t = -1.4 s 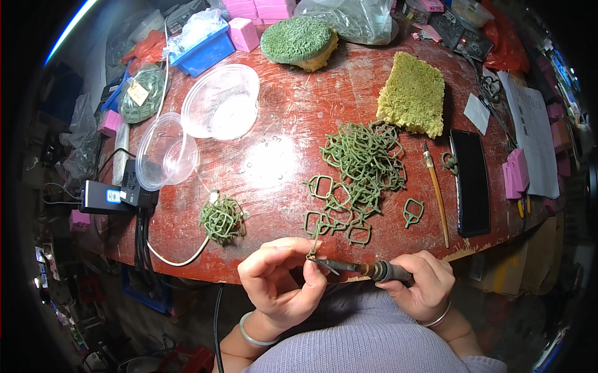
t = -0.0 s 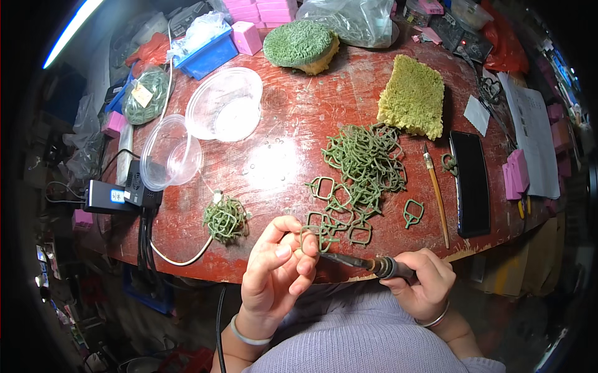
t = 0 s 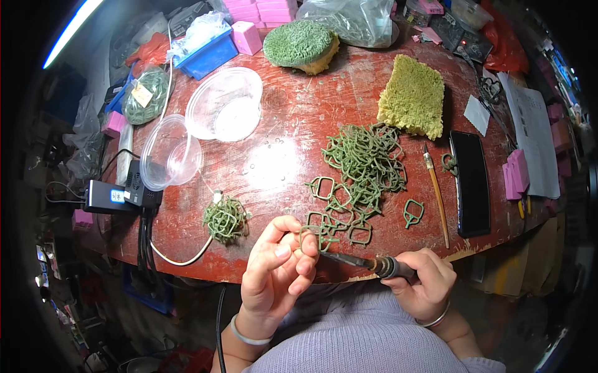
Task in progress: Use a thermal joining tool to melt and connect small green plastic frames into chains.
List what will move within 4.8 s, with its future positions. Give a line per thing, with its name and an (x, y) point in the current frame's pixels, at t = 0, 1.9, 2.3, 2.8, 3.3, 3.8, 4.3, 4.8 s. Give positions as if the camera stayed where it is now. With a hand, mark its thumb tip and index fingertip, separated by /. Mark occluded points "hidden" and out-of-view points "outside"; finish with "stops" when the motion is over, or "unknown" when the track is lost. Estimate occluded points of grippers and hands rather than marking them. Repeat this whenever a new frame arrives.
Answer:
soldering iron: (382, 267) (368, 268) (368, 267) (383, 268) (345, 240) (343, 234) (353, 230) (356, 233)
small green plastic frame: (314, 240) (316, 242) (316, 241) (316, 241) (323, 251) (322, 254) (326, 253) (329, 252)
left hand: (280, 246)/(294, 224) (288, 245)/(297, 225) (288, 245)/(297, 225) (289, 245)/(297, 224) (293, 251)/(308, 228) (293, 251)/(311, 228) (290, 266)/(314, 227) (330, 265)/(322, 247)
right hand: (380, 279)/(400, 261) (370, 282)/(392, 263) (370, 282)/(392, 263) (374, 282)/(396, 264) (350, 268)/(355, 252) (347, 264)/(349, 252) stops

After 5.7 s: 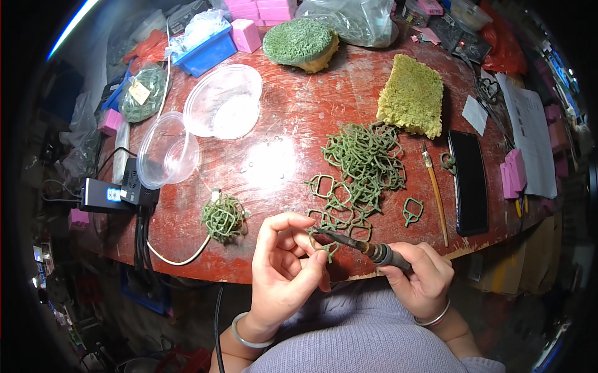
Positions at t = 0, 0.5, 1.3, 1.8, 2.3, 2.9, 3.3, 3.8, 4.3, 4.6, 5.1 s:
soldering iron: (376, 252) (375, 252) (375, 252) (375, 252) (377, 252) (391, 247) (391, 247) (392, 247) (393, 247) (393, 247) (381, 235)
small green plastic frame: (319, 219) (319, 219) (319, 219) (319, 219) (319, 219) (319, 219) (319, 219) (319, 219) (319, 221) (319, 223) (328, 236)
left hand: (323, 253)/(304, 216) (323, 254)/(306, 217) (323, 254)/(306, 217) (323, 254)/(307, 217) (324, 253)/(306, 218) (313, 255)/(289, 221) (213, 237)/(179, 217) (207, 233)/(185, 226) (312, 238)/(311, 228) (313, 240)/(312, 230) (324, 253)/(325, 247)
right hand: (381, 266)/(394, 246) (380, 266)/(393, 248) (379, 265)/(393, 248) (379, 266)/(393, 249) (380, 266)/(394, 248) (390, 260)/(402, 244) (390, 259)/(402, 244) (390, 258)/(403, 244) (390, 260)/(403, 243) (389, 261)/(403, 243) (375, 257)/(383, 246)

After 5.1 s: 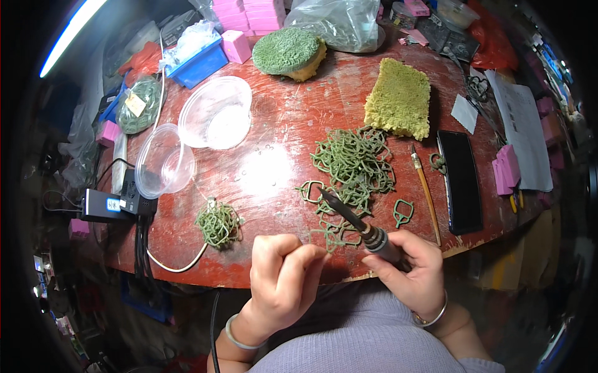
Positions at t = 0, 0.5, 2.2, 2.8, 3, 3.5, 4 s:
soldering iron: (373, 237) (361, 227) (385, 253) (373, 260) (365, 260) (363, 260) hidden
small green plastic frame: (320, 240) (335, 249) hidden (306, 241) stops
left hand: (318, 256)/(317, 250) (327, 271)/(307, 226) unknown
right hand: (368, 259)/(375, 248) (353, 258)/(357, 250) (385, 265)/(401, 250) (373, 272)/(388, 255) (367, 273)/(382, 254) (366, 272)/(380, 256) unknown

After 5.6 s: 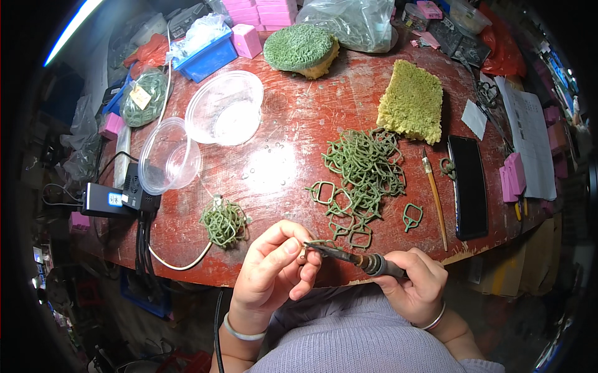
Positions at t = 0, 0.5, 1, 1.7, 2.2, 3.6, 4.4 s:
soldering iron: (369, 264) (368, 264) (367, 264) (418, 226) (452, 166) (398, 242) (399, 239)
small green plastic frame: (315, 247) (315, 247) (316, 248) (317, 248) (316, 248) (319, 249) (330, 239)

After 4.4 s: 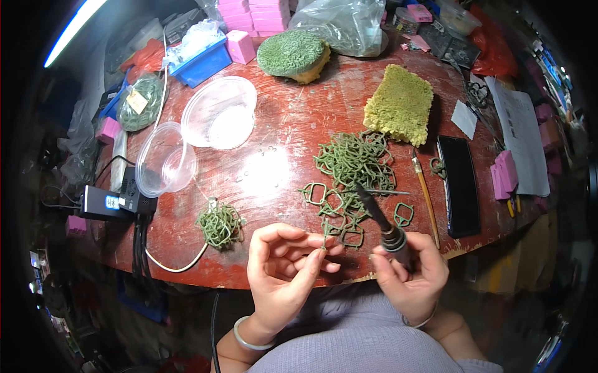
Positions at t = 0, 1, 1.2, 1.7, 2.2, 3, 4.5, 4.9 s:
soldering iron: (392, 237) (351, 234) (353, 234) (353, 232) (408, 223) (395, 225) (369, 218) (370, 225)
small green plastic frame: (324, 238) (338, 248) (339, 248) (336, 246) (215, 222) hidden hidden hidden
small green plastic frame: (352, 238) (352, 238) (352, 238) (352, 238) (352, 238) (353, 240) (341, 251) (342, 257)
left hand: (319, 255)/(300, 231) (328, 261)/(302, 245) (329, 261)/(301, 244) (324, 261)/(293, 245) (217, 235)/(197, 226) (353, 258)/(353, 243) (320, 255)/(327, 232) (322, 259)/(328, 242)
right hand: (375, 257)/(394, 241) (347, 260)/(363, 238) (347, 259)/(362, 238) (350, 258)/(364, 238) (390, 247)/(404, 235) (390, 251)/(400, 238) (359, 254)/(367, 234) (358, 260)/(366, 239)

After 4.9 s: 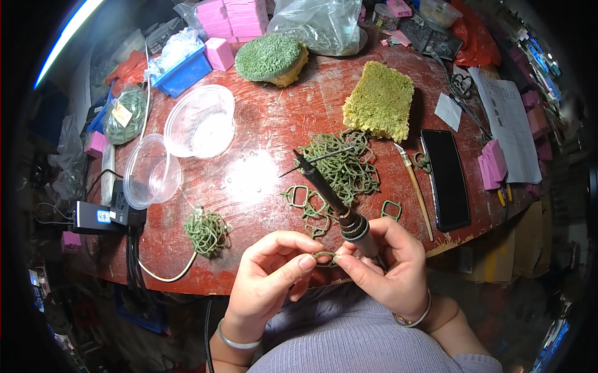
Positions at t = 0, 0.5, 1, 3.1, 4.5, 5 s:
soldering iron: (352, 225) (377, 239) (374, 252) hidden (357, 266) (356, 267)
small green plastic frame: (324, 258) (298, 242) (286, 242) (299, 248) stops
left hand: (306, 262)/(311, 244) (280, 249)/(286, 233) (260, 247)/(270, 238) (277, 257)/(282, 244) stops
right hand: (343, 260)/(349, 239) (368, 257)/(382, 239) (374, 263)/(388, 248) unknown

